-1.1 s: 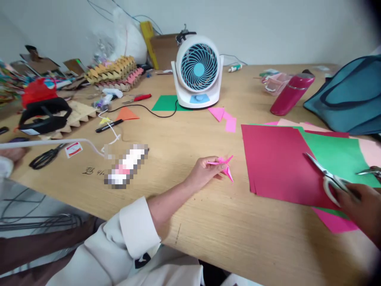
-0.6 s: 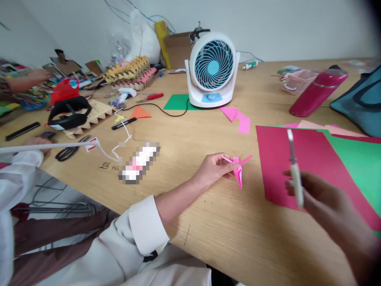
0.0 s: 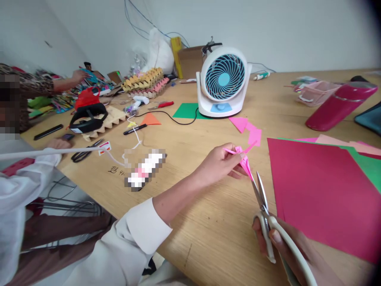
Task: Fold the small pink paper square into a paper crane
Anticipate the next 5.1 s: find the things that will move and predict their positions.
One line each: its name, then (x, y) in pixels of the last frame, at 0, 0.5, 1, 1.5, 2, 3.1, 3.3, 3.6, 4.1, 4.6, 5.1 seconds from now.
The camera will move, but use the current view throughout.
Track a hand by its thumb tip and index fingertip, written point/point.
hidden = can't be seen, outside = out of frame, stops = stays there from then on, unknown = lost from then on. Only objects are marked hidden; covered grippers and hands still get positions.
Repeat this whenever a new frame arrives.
folded pink paper crane: (243, 160) (245, 162) (245, 162) (245, 162) (245, 162) (245, 162) (245, 162) (245, 163) (249, 167) stops
left hand: (249, 155)/(244, 160) (251, 157)/(243, 161) (252, 157)/(243, 162) (251, 158)/(243, 161) (251, 157)/(243, 162) (251, 157)/(243, 161) (250, 158)/(243, 161) (251, 158)/(244, 162) (255, 163)/(246, 167) stops
right hand: (267, 233)/(258, 233) (263, 231)/(259, 245) (263, 230)/(260, 248) (262, 230)/(259, 244) (263, 232)/(261, 247) (262, 233)/(266, 251) (262, 233)/(265, 251) (260, 232)/(264, 250) (259, 234)/(264, 249) (259, 231)/(266, 250) (260, 229)/(269, 250)

